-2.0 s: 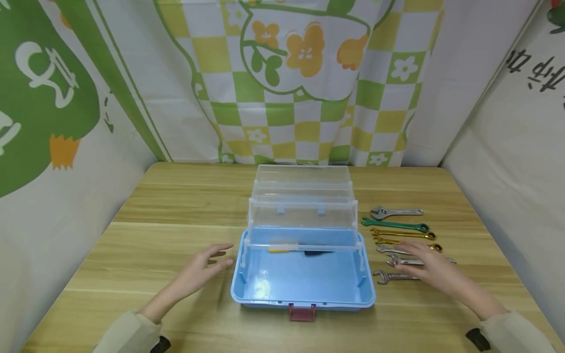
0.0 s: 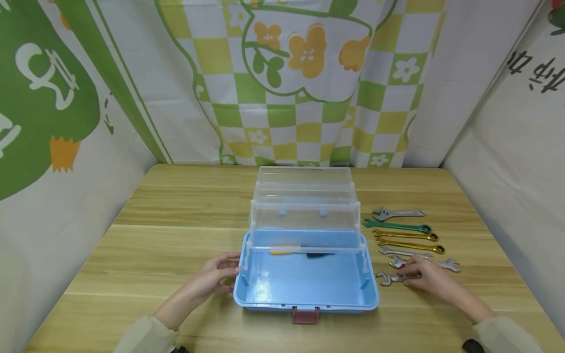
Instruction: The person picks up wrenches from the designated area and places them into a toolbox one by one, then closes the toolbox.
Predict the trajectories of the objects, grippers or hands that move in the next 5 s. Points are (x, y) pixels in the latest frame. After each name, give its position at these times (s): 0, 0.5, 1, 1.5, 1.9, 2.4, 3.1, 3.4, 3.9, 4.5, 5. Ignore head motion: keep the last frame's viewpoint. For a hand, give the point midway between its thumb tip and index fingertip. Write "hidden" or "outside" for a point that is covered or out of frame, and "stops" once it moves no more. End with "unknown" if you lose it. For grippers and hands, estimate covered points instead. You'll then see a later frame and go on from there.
medium silver open-end wrench: (407, 278) (408, 279) (407, 280) (408, 278) (411, 263) (406, 246) (385, 229) (374, 225) (351, 219) (321, 221) (311, 227)
right hand: (388, 275) (388, 276) (388, 278) (389, 274) (393, 261) (390, 244) (368, 226) (357, 223) (333, 217) (305, 219) (294, 225)

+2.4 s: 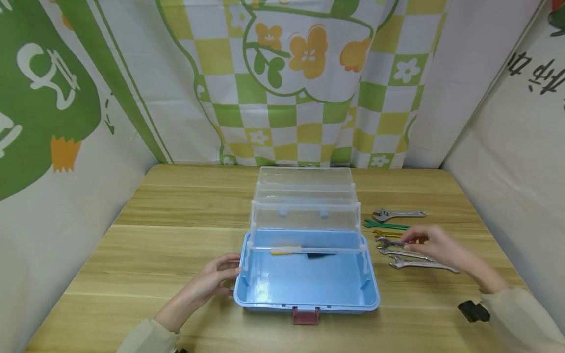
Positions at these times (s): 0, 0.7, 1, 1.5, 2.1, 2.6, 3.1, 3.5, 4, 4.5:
medium silver open-end wrench: (407, 246) (386, 229) (374, 225) (351, 219) (322, 221) (311, 227) stops
right hand: (391, 244) (368, 227) (358, 223) (334, 217) (305, 219) (294, 225) stops

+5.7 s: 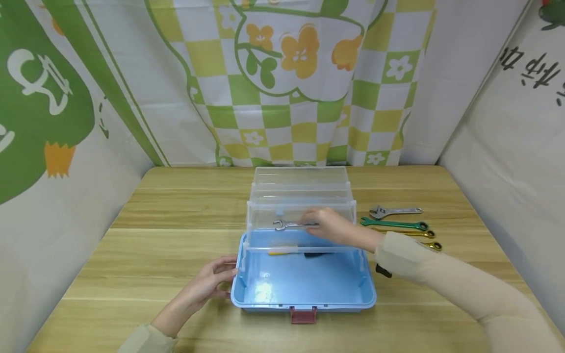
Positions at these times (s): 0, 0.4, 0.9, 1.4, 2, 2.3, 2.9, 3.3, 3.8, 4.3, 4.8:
right hand: (294, 227) (302, 231) (319, 235) (342, 239) (370, 247) (380, 251) (389, 254) (394, 256) stops

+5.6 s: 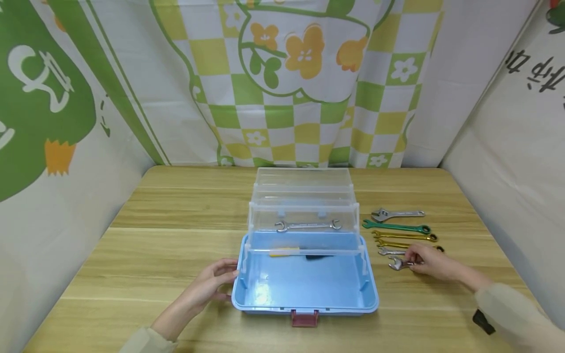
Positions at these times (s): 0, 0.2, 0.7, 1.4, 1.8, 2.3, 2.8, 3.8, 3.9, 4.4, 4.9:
large silver open-end wrench: (423, 264) (423, 264) (423, 264) (422, 264) (423, 261) (420, 249) (407, 241) (364, 228) (360, 227) (340, 224) (327, 223)
right hand: (396, 262) (398, 262) (398, 263) (397, 263) (397, 258) (395, 244) (382, 235) (339, 224) (335, 223) (314, 221) (302, 219)

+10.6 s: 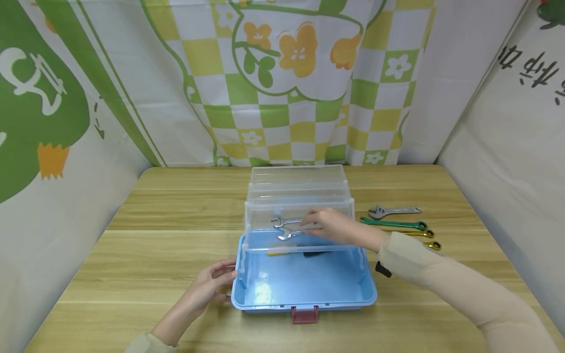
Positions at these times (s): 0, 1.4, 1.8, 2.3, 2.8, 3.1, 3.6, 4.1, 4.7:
right hand: (294, 229) (350, 229) (365, 231) (376, 237) (382, 243) (384, 247) stops

